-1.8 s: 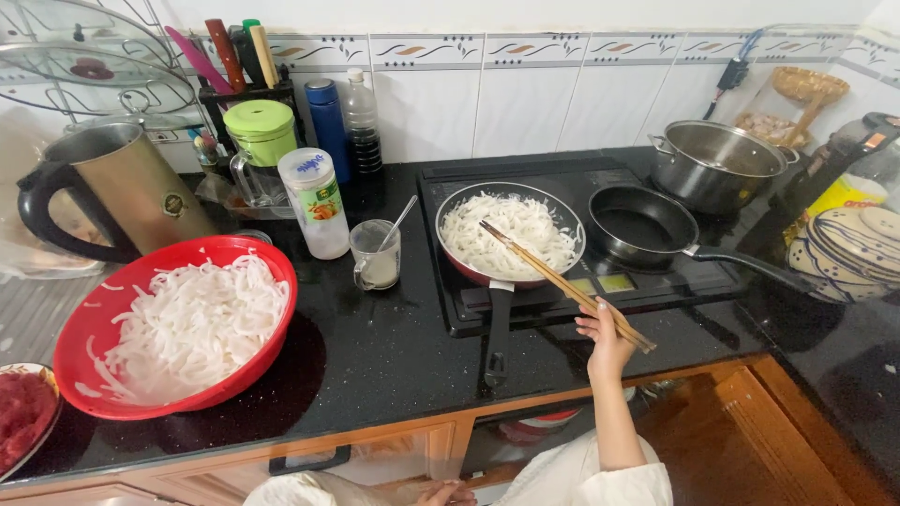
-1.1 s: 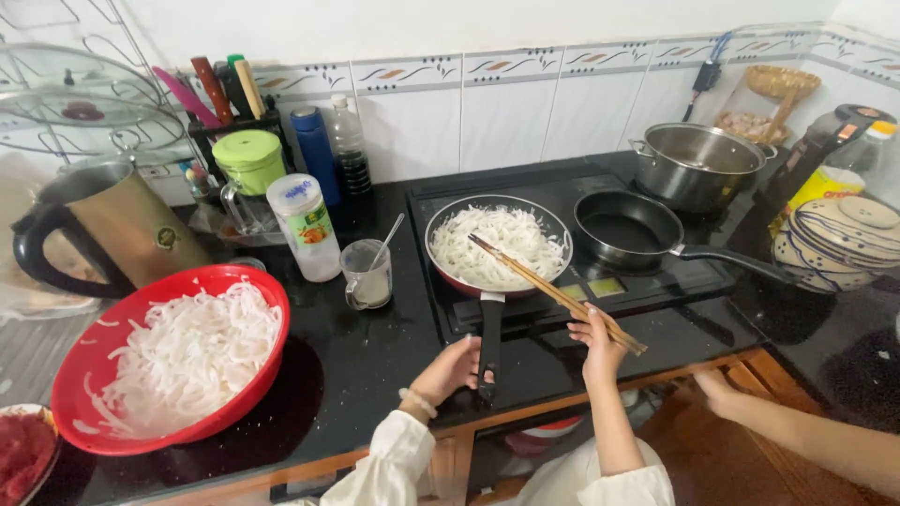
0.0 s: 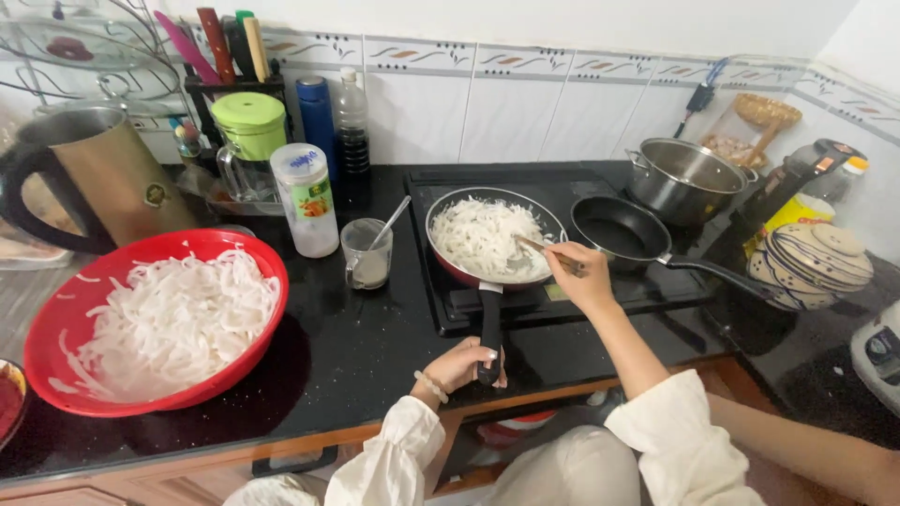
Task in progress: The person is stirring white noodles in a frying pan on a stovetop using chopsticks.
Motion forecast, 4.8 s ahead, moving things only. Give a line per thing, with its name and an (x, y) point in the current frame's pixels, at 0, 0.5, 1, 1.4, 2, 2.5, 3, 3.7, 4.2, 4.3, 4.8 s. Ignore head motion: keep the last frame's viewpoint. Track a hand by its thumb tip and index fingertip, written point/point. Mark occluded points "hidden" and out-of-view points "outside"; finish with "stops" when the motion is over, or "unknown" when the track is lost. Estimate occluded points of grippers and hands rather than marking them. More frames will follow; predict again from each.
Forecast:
pair of wooden chopsticks: (551, 254) (576, 272) (516, 247) (579, 239) (550, 263) (589, 252) (572, 261) (543, 265) (558, 249) (572, 253) (586, 275)
white noodles: (488, 238) (491, 243) (492, 245) (499, 246) (506, 242) (509, 240) (503, 245) stops
right hand: (551, 249)/(544, 248) (580, 273)/(576, 273) (518, 250)/(510, 249) (585, 241)/(579, 239) (551, 265)/(548, 262) (598, 251)/(595, 250) (580, 261)/(575, 258) (545, 269)/(539, 269) (558, 253)/(553, 253) (574, 252)/(568, 252) (592, 275)/(588, 274)

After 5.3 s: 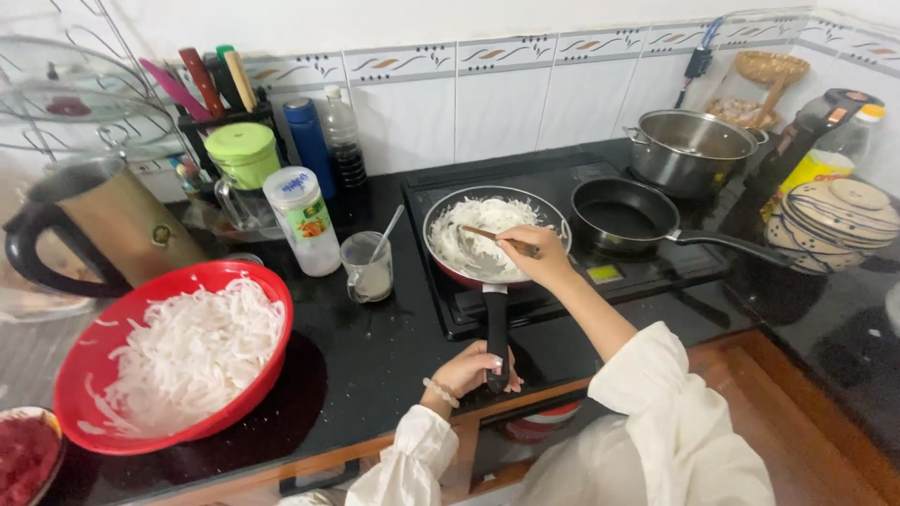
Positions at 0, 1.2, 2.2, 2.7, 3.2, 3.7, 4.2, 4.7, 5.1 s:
pair of wooden chopsticks: (501, 240) (544, 280) (546, 231) (543, 262) (497, 245) (496, 199) (541, 207) (581, 223) (559, 243)
right hand: (501, 241)/(496, 240) (549, 280)/(542, 281) (548, 231)/(545, 230) (558, 261)/(553, 263) (503, 247)/(497, 249) (499, 194)/(497, 200) (547, 203)/(541, 209) (585, 213)/(582, 219) (564, 238)/(561, 239)

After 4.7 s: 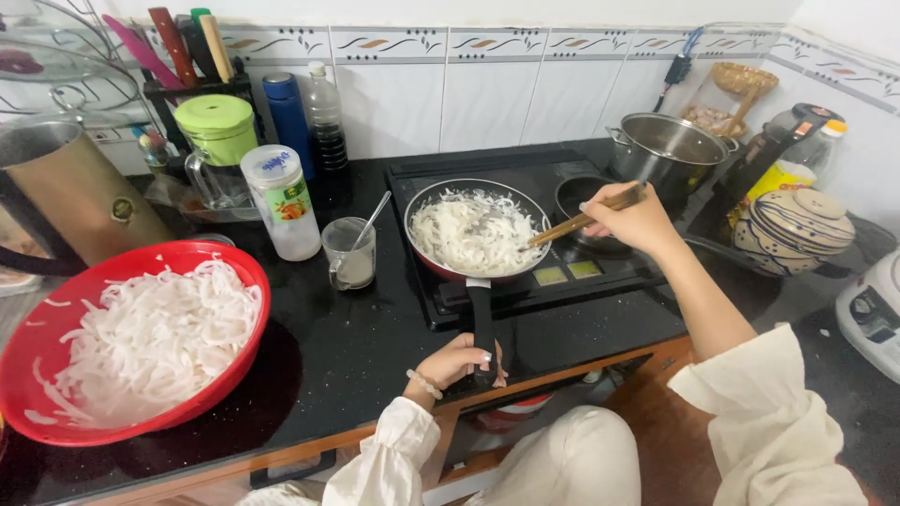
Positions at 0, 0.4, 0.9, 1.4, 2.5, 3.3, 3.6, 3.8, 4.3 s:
pair of wooden chopsticks: (582, 219) (558, 239) (546, 228) (562, 238) (551, 241) (502, 290) (543, 270) (570, 276) (562, 283)
left hand: (499, 356)/(488, 369) (503, 357)/(500, 365) (494, 359)/(502, 358) (498, 361)/(508, 358) (499, 361)/(501, 365) (496, 363)/(504, 364) stops
right hand: (587, 209)/(583, 216) (564, 235)/(560, 235) (551, 226)/(546, 225) (568, 236)/(563, 235) (557, 240)/(550, 241) (515, 292)/(508, 295) (558, 271)/(553, 273) (579, 276)/(574, 279) (571, 281)/(566, 283)

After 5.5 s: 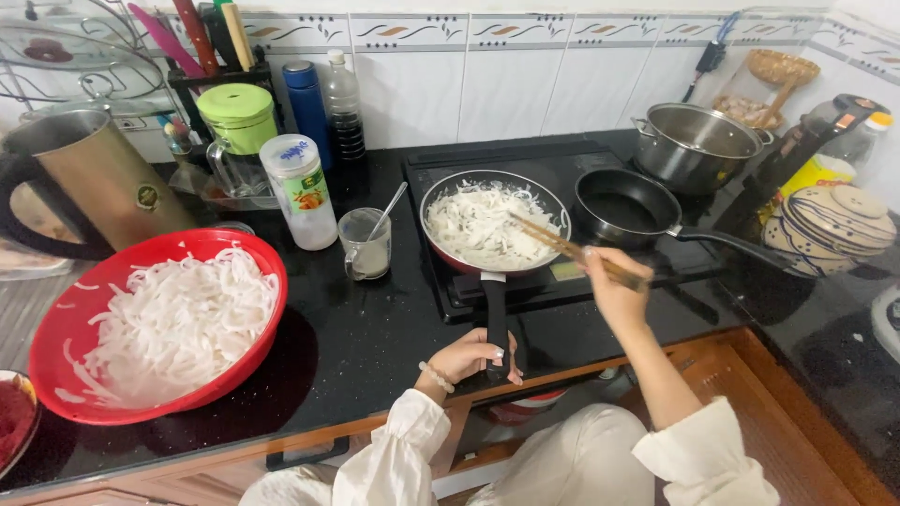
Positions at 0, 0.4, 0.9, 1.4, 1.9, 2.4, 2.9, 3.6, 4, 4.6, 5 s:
pair of wooden chopsticks: (577, 253) (535, 275) (392, 254) (232, 274) (275, 239) (488, 231) (564, 221) (532, 266) (590, 259) (540, 275) (572, 261)
white noodles: (492, 225) (493, 221) (322, 232) (191, 235) (194, 217) (421, 181) (483, 207) (488, 225) stops
left hand: (511, 355)/(514, 357) (506, 355)/(514, 354) (363, 375)/(377, 358) unknown
right hand: (588, 254)/(583, 252) (552, 275)/(544, 273) (411, 266)/(411, 258) (247, 289)/(241, 266) (287, 264)/(286, 229) (485, 256)/(502, 229) (566, 219)/(565, 219) (546, 259)/(538, 262) (598, 256)/(591, 262) (548, 273)/(542, 276) (574, 258)/(569, 262)

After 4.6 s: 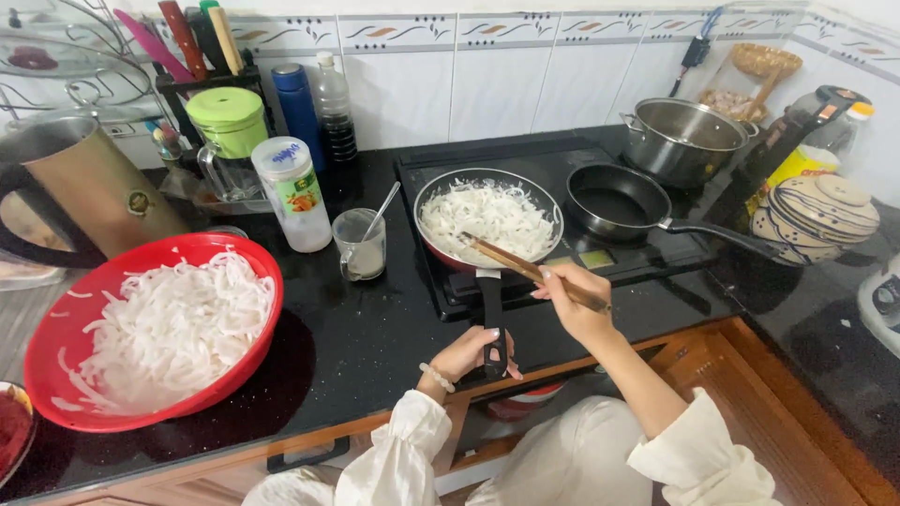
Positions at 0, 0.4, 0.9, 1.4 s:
pair of wooden chopsticks: (536, 273) (568, 257) (516, 265) (588, 245)
right hand: (544, 270)/(538, 274) (570, 254)/(564, 258) (528, 262)/(522, 265) (597, 241)/(589, 250)

